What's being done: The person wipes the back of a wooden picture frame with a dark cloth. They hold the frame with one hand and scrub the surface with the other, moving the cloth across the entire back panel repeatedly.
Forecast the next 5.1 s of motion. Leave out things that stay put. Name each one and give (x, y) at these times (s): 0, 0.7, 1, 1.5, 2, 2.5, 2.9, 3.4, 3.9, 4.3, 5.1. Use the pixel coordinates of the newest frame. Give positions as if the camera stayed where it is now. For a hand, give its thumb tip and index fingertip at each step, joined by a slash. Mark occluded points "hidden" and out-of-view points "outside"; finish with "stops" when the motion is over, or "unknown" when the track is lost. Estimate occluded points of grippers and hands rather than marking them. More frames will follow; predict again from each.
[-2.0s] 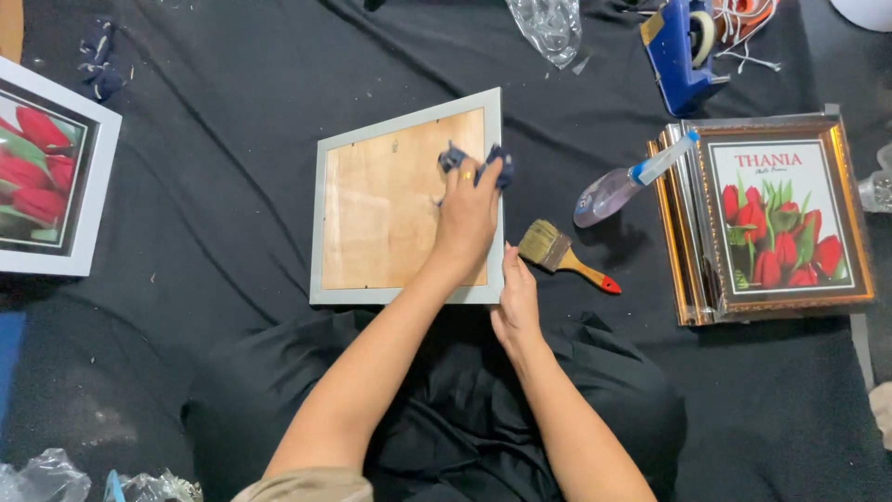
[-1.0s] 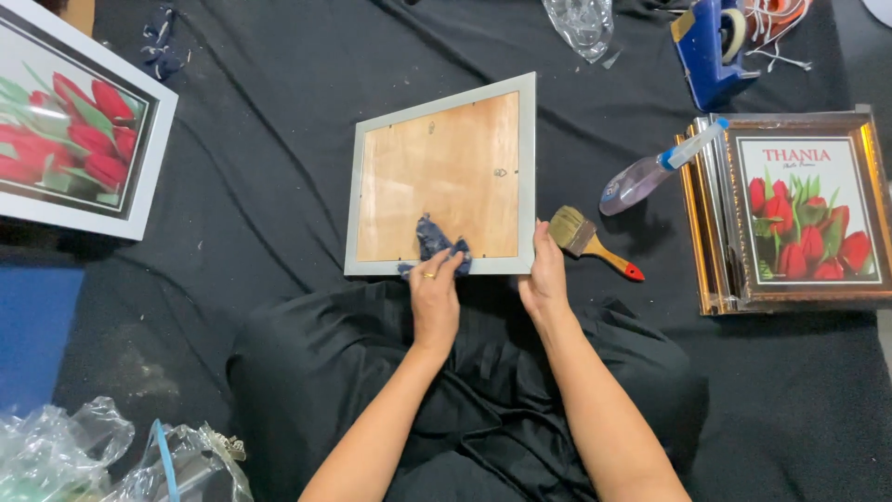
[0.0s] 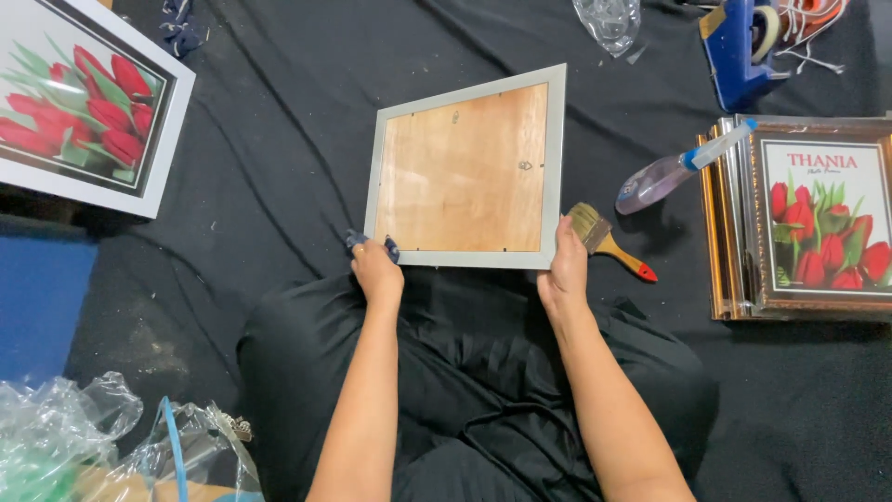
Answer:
dark blue cloth: (371, 245) (366, 241) (363, 202) (359, 205) (362, 218) (376, 200) (378, 141) (405, 106) (398, 106) (459, 103) (517, 87)
left hand: (379, 262)/(384, 259) (376, 250)/(377, 251) (366, 209)/(370, 206) (368, 213)/(363, 206) (378, 222)/(373, 215) (380, 189)/(375, 182) (382, 122)/(377, 118) (416, 107)/(423, 97) (406, 113)/(411, 101) (477, 101)/(485, 86) (540, 90)/(548, 74)
right hand: (566, 213)/(548, 205) (572, 210)/(554, 205) (571, 210)/(552, 206) (546, 214)/(565, 193) (552, 219)/(570, 196) (547, 216)/(567, 195) (548, 224)/(566, 203) (547, 228)/(563, 208) (541, 229)/(558, 210) (541, 228)/(558, 208) (537, 225)/(555, 203)

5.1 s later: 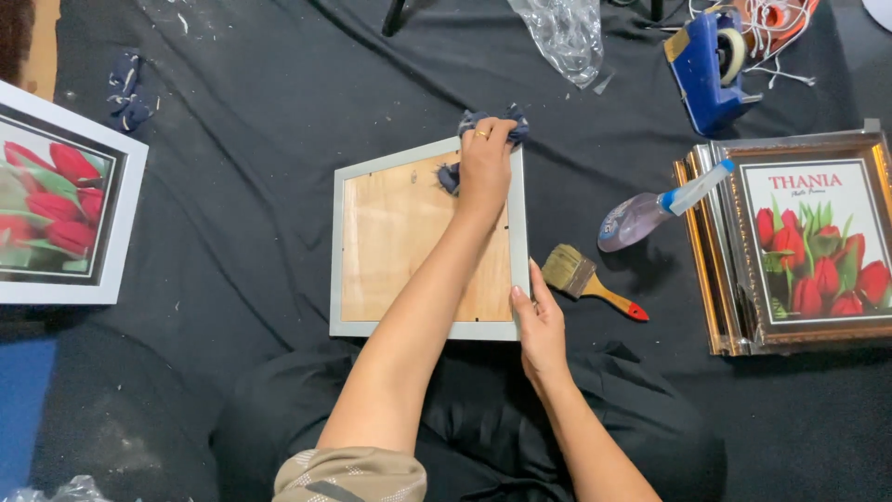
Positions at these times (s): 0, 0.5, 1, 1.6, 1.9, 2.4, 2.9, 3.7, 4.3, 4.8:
silver picture frame with wooden back: (425, 240) (428, 245) (428, 244) (433, 261) (428, 275) (432, 280) (426, 290) (421, 300) (398, 307) (391, 278)
dark blue cloth: (484, 142) (501, 288) (499, 294) (521, 285) (522, 293) (376, 337) (405, 330) (395, 349) (461, 344) (486, 336)
left hand: (508, 143)/(513, 127) (513, 316)/(528, 294) (349, 296)/(337, 289) (318, 297)/(327, 297) (311, 317)/(322, 312) (326, 323)/(345, 319) (337, 327)/(351, 321) (322, 329)/(340, 315) (302, 335)/(331, 322) (304, 315)/(324, 304)
right hand: (518, 288)/(535, 260) (560, 278)/(536, 259) (506, 289)/(530, 263) (536, 280)/(549, 265) (543, 284)/(561, 263) (385, 356)/(383, 337) (401, 349)/(397, 343) (406, 361)/(402, 358) (467, 342)/(463, 341) (499, 333)/(493, 330)

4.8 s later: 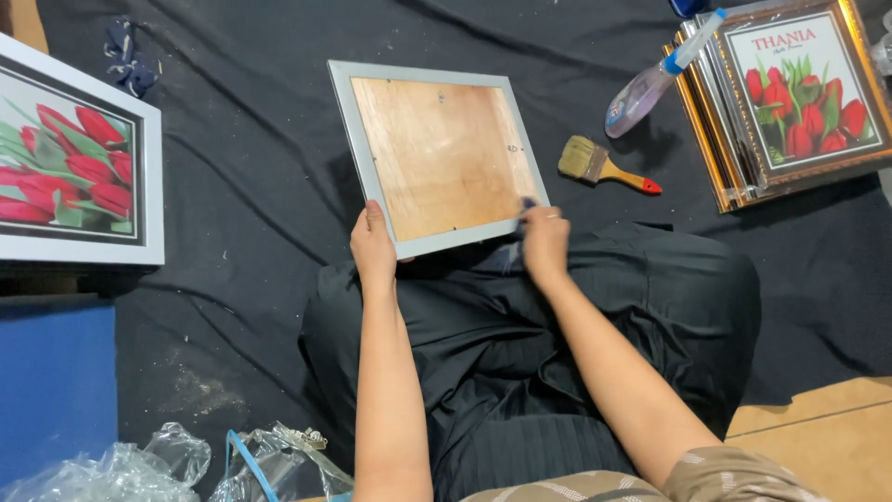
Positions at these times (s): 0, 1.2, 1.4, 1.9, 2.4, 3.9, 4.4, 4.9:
silver picture frame with wooden back: (442, 156) (435, 149) (438, 149) (434, 155) (434, 150) (440, 146) (437, 142) (439, 139)
dark blue cloth: (521, 226) (474, 224) (385, 214) (391, 212) (376, 174) (401, 103) (468, 103) (498, 107)
left hand: (373, 196)/(380, 198) (331, 178)/(369, 170) (339, 193)/(370, 180) (347, 188)/(363, 200) (340, 188)/(370, 196) (386, 183)/(372, 190) (386, 178)/(372, 186) (384, 176)/(370, 184)
right hand: (532, 221)/(526, 219) (472, 237)/(467, 232) (390, 240)/(386, 238) (392, 238)/(387, 230) (377, 201)/(366, 189) (399, 84)/(387, 79) (472, 81)/(462, 73) (504, 83)/(497, 77)

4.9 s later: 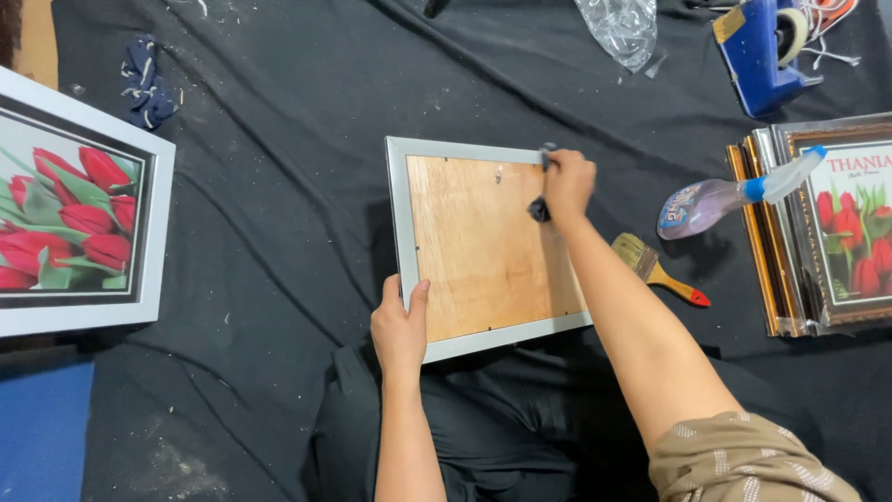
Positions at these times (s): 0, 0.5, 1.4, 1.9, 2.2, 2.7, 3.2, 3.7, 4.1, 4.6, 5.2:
dark blue cloth: (545, 185) (564, 191) (571, 269) (572, 313) (573, 278) (572, 199) (528, 155) (419, 144) (468, 217) (439, 280) (439, 290)
left hand: (427, 280)/(407, 278) (426, 276)/(404, 273) (422, 280)/(399, 274) (424, 285)/(400, 277) (425, 281)/(399, 275) (432, 273)/(407, 271) (430, 271)/(410, 268) (427, 272)/(414, 269) (414, 271)/(421, 272) (407, 276)/(414, 273) (402, 269)/(407, 267)
right hand: (556, 161)/(549, 155) (575, 169)/(571, 160) (586, 262)/(584, 253) (594, 314)/(594, 319) (587, 254)/(588, 254) (577, 160)/(576, 152) (532, 158)/(522, 150) (428, 156)/(415, 146) (476, 229)/(461, 219) (451, 302)/(436, 286) (441, 315)/(427, 296)

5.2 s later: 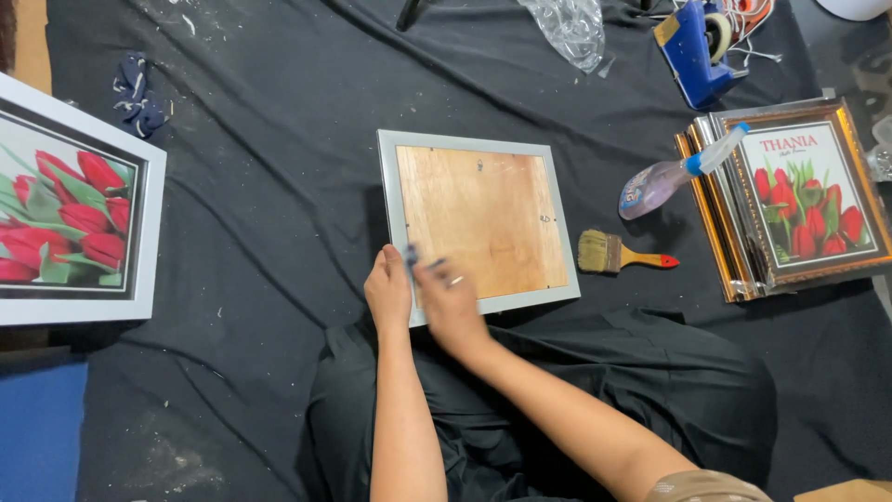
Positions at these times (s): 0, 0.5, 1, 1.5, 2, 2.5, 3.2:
silver picture frame with wooden back: (478, 224) (480, 223) (476, 214) (478, 211) (477, 215) (482, 218) (493, 214)
dark blue cloth: (421, 262) (406, 230) (391, 196) (406, 226) (472, 139) (423, 233) (443, 257)
left hand: (386, 242)/(391, 246) (387, 249)/(403, 254) (392, 245)/(401, 251) (395, 241)/(408, 249) (412, 245)/(405, 250) (399, 242)/(406, 253) (415, 247)/(413, 232)
right hand: (424, 285)/(410, 268) (415, 252)/(408, 232) (407, 199)/(394, 184) (420, 252)/(411, 224) (478, 142)/(473, 137) (434, 252)/(422, 232) (448, 286)/(439, 261)

